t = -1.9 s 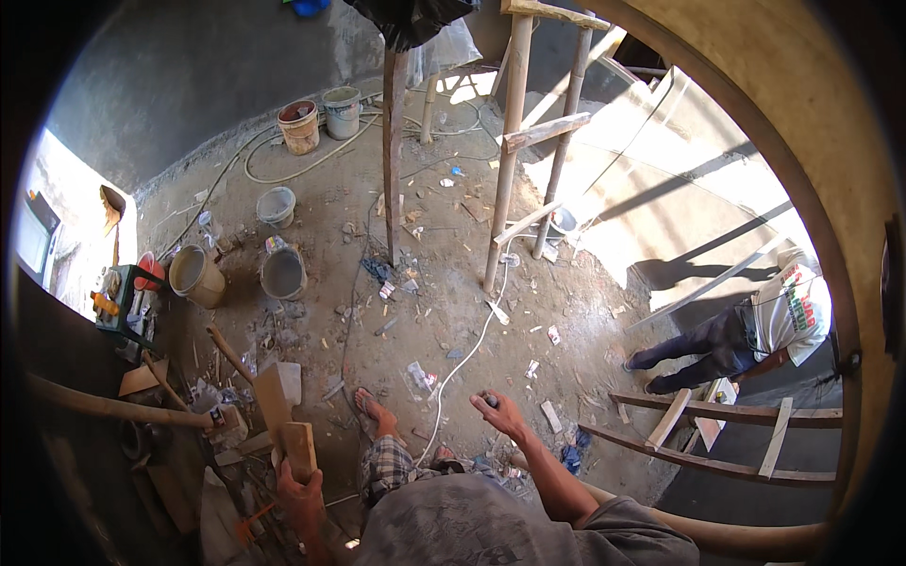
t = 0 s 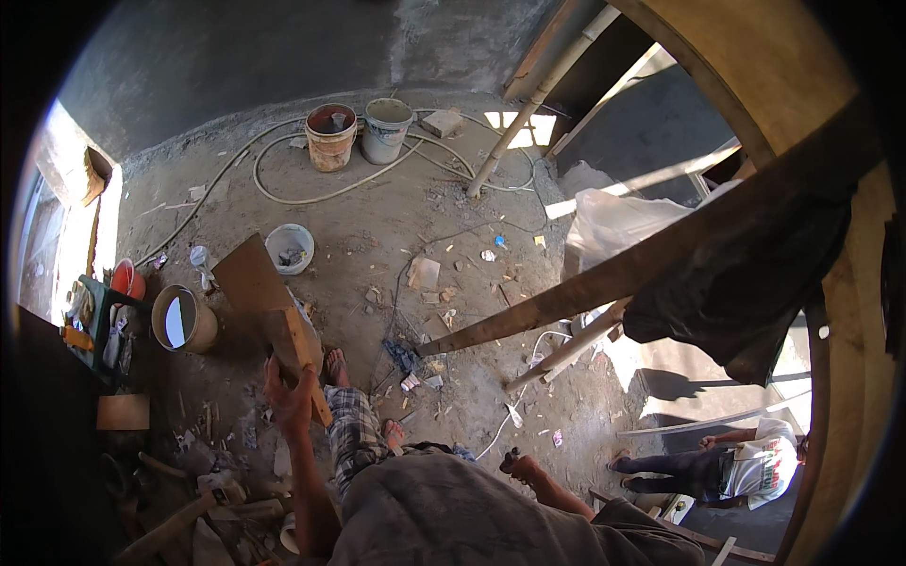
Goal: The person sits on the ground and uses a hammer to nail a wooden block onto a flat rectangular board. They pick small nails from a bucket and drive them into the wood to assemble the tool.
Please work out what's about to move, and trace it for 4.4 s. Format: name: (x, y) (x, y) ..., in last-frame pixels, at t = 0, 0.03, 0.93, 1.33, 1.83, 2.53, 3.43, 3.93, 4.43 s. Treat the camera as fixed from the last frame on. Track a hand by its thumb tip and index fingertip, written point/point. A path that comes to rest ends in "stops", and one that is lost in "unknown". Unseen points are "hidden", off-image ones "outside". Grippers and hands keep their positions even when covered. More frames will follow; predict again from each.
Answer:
flat rectangular wooden board: (263, 300) (264, 293) (266, 151) (275, 129) (258, 136) (345, 94) (518, 119) (544, 171) (541, 249)
narrow wooden block: (297, 359) (297, 354) (273, 196) (282, 163) (260, 164) (329, 115) (490, 116) (524, 167) (528, 244)
red-handled hammer: (512, 463) (511, 462) hidden hidden hidden (468, 167) (387, 241) (458, 303) (505, 330)
left hand: (307, 369)/(281, 350) (307, 362)/(281, 344) (279, 199)/(269, 191) (287, 166)/(277, 163) (265, 164)/(257, 165) (332, 116)/(326, 114) (480, 114)/(491, 114) (527, 167)/(523, 171) (533, 244)/(529, 250)
right hand: (498, 469)/(510, 475) (497, 469)/(509, 475) (433, 385)/(447, 400) (457, 363)/(472, 376) (439, 261)/(451, 289) (472, 163)/(467, 171) (395, 230)/(384, 243) (453, 290)/(447, 302) (504, 324)/(501, 332)

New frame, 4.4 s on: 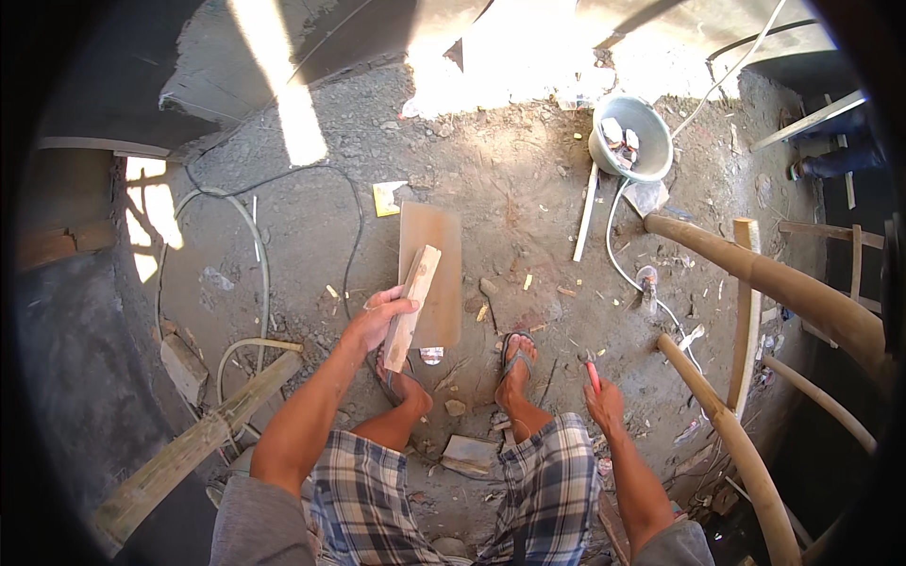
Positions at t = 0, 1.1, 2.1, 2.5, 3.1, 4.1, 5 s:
flat rectangular wooden board: (430, 275) (429, 247) stops
narrow wooden block: (412, 307) (509, 233) (507, 231) (498, 237) (506, 232) (513, 227) (513, 218)
red-handled hammer: (595, 382) (551, 298) (561, 262) (551, 260) (537, 267) (539, 273) (552, 291)
left hand: (416, 302)/(424, 290) (503, 246)/(496, 226) (488, 257)/(486, 237) (479, 261)/(471, 242) (485, 259)/(477, 241) (490, 247)/(482, 234) (487, 245)/(484, 229)
right hand: (586, 387)/(595, 390) (550, 310)/(550, 314) (557, 273)/(558, 275) (553, 273)/(554, 276) (538, 275)/(546, 281) (541, 290)/(544, 288) (552, 304)/(562, 307)

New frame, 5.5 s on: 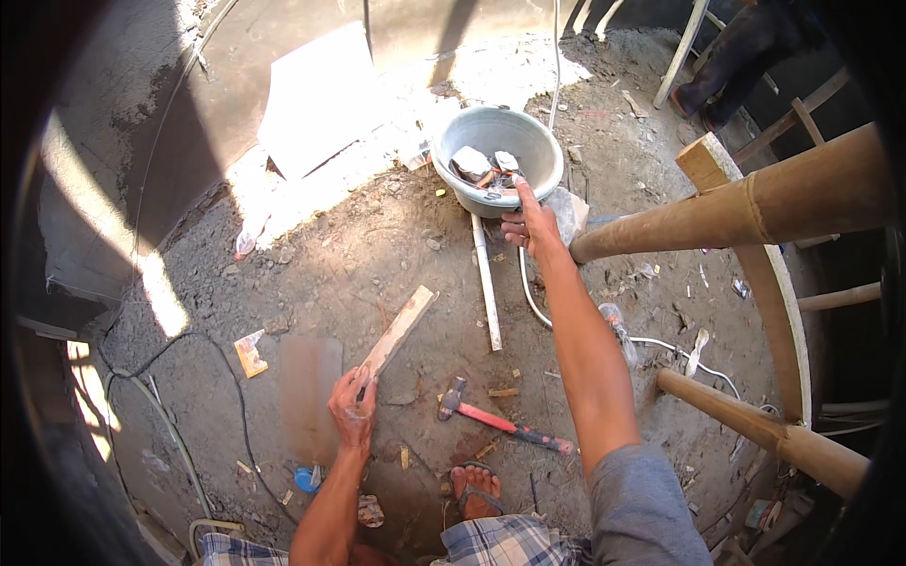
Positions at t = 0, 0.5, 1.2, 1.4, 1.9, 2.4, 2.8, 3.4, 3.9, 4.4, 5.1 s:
narrow wooden block: (394, 337) (389, 341) (384, 332) (384, 334) (391, 337) (392, 343) (389, 346) (380, 351) (384, 352) (389, 349) (391, 341)
gray bucket of nails and odds and ends: (497, 160) (531, 314) (535, 337) stops
left hand: (371, 383)/(363, 371) (354, 386)/(345, 374) (353, 383)/(338, 367) (353, 382)/(339, 367) (361, 384)/(346, 364) (371, 389)/(357, 370) (375, 391)/(361, 370) (376, 389)/(362, 367) (378, 385)/(363, 365) (374, 390)/(360, 369) (379, 385)/(356, 360)
right hand: (524, 180)/(515, 200) (546, 365)/(533, 369) (504, 347)/(510, 318) (554, 378)/(561, 358) (524, 306)/(523, 306) (514, 303)/(521, 304) (516, 309)/(515, 304) (527, 303)/(528, 298) (463, 435)/(464, 431) (505, 430)/(502, 413) (565, 344)/(559, 338)

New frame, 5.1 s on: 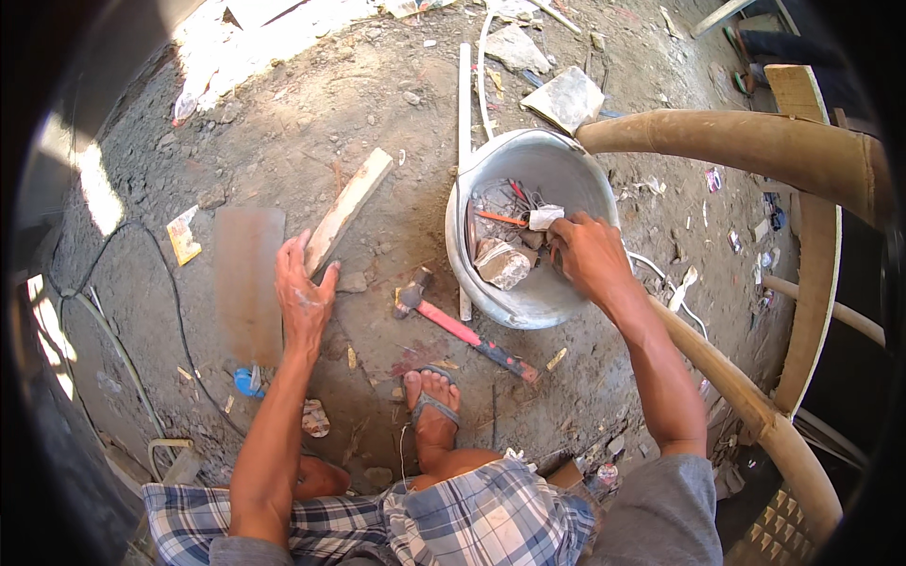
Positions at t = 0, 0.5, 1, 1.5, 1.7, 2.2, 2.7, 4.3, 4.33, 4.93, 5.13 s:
bunch of small nails: hidden hidden hidden hidden hidden hidden hidden hidden hidden (446, 371) (420, 352)
left hand: (331, 266)/(306, 233) (333, 259)/(306, 226) (333, 257)/(307, 225) (338, 256)/(317, 223) (362, 258)/(344, 225) (359, 258)/(342, 234) (484, 304)/(470, 316) (483, 303)/(477, 307) (484, 303)/(478, 309) (398, 233)/(397, 236) (351, 197)/(352, 200)
right hand: (562, 244)/(554, 236) (538, 200)/(528, 189) (529, 210)/(510, 193) (532, 235)/(521, 222) (452, 374)/(439, 360) (521, 264)/(519, 240) (514, 217)/(526, 209) (528, 201)/(526, 202) (532, 201)/(531, 200) (465, 373)/(469, 374) (432, 358)/(439, 355)

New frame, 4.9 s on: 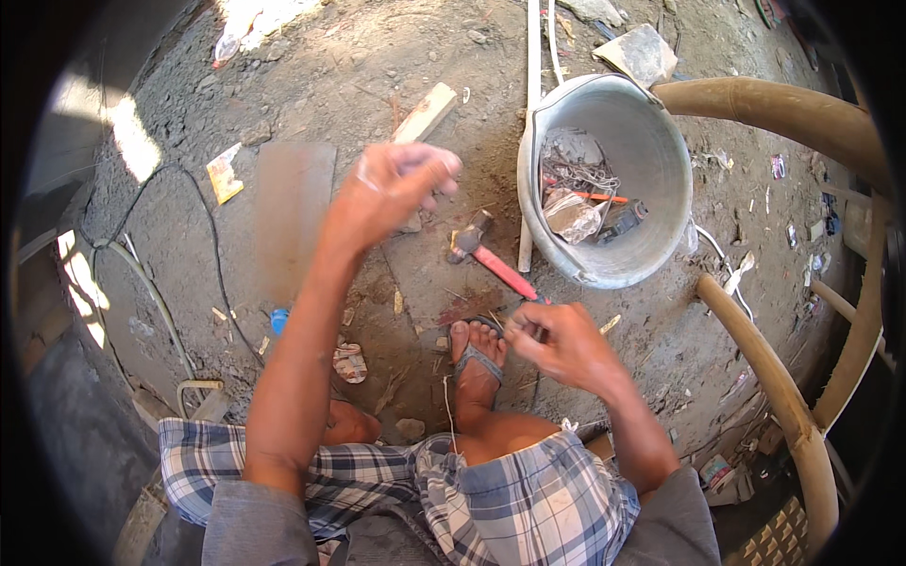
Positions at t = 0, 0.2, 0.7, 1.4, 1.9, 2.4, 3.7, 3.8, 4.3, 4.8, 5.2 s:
gray bucket of nails and odds and ends: (604, 181) (604, 181) (606, 182) (610, 188) (617, 202) (616, 202) (602, 187) (607, 186) (594, 176) (596, 147) (601, 103)
bunch of small nails: (497, 324) (469, 302) hidden hidden hidden hidden hidden hidden hidden hidden hidden
left hand: (457, 170)/(455, 174) (407, 129)/(407, 135) (535, 221)/(520, 222) (544, 243)/(529, 253) (549, 257)/(532, 270) (549, 256)/(527, 269) (534, 228)/(519, 237) (537, 225)/(520, 235) (541, 213)/(526, 219) (543, 159)/(536, 160) (387, 129)/(367, 108)
right hand: (517, 328)/(521, 329) (481, 309)/(489, 307) (649, 175)/(648, 163) (610, 217)/(608, 211) (585, 163)/(594, 164) (594, 153)/(597, 159) (599, 167)/(590, 168) (599, 166)/(593, 168) (568, 298)/(564, 289) (537, 312)/(541, 300) (500, 304)/(514, 277)

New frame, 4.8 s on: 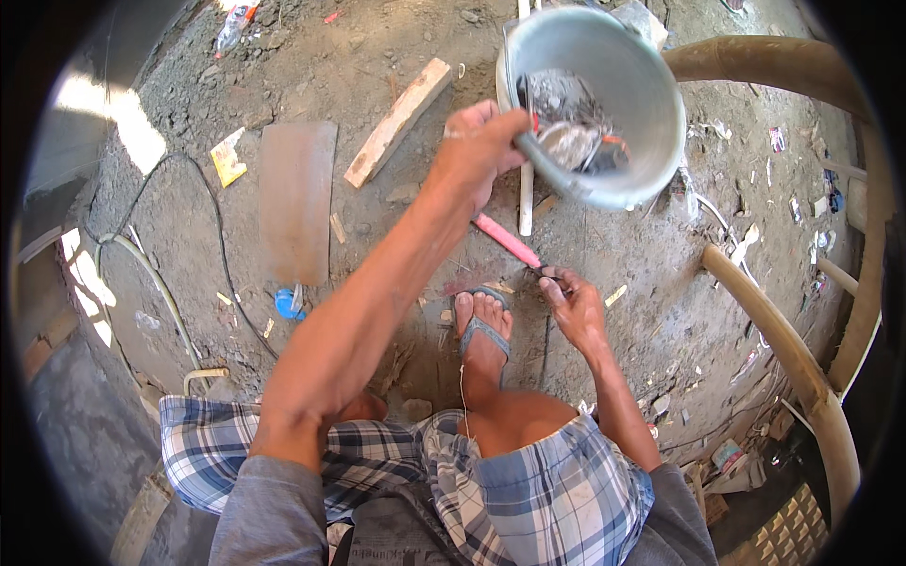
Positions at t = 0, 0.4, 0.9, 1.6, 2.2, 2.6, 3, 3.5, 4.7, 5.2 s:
flat rectangular wooden board: (297, 201) (297, 201) (316, 198) (264, 166) (240, 185) (226, 179) (251, 182) (285, 192) (269, 192) (277, 193)
narrow wooden block: (398, 122) (398, 122) (398, 122) (398, 122) (398, 122) (410, 124) (345, 150) (324, 175) (260, 213) (264, 212)
gray bucket of nails and odds and ends: (590, 109) (590, 65) stops
left hand: (537, 120)/(531, 123) (382, 96)/(364, 82) (288, 250)/(265, 239) (234, 229)/(251, 216) (225, 222)/(236, 209) (210, 226)/(221, 215) (230, 222)/(242, 207) (260, 227)/(274, 212) (251, 222)/(263, 201) (261, 216)/(275, 202)
right hand: (542, 281)/(545, 270) (503, 272)/(516, 246) (398, 131)/(450, 124) (289, 227)/(288, 205) (322, 278)/(290, 267) (424, 106)/(404, 91) (353, 141)/(349, 150) (325, 207)/(326, 169) (306, 271)/(285, 209) (309, 282)/(285, 206)

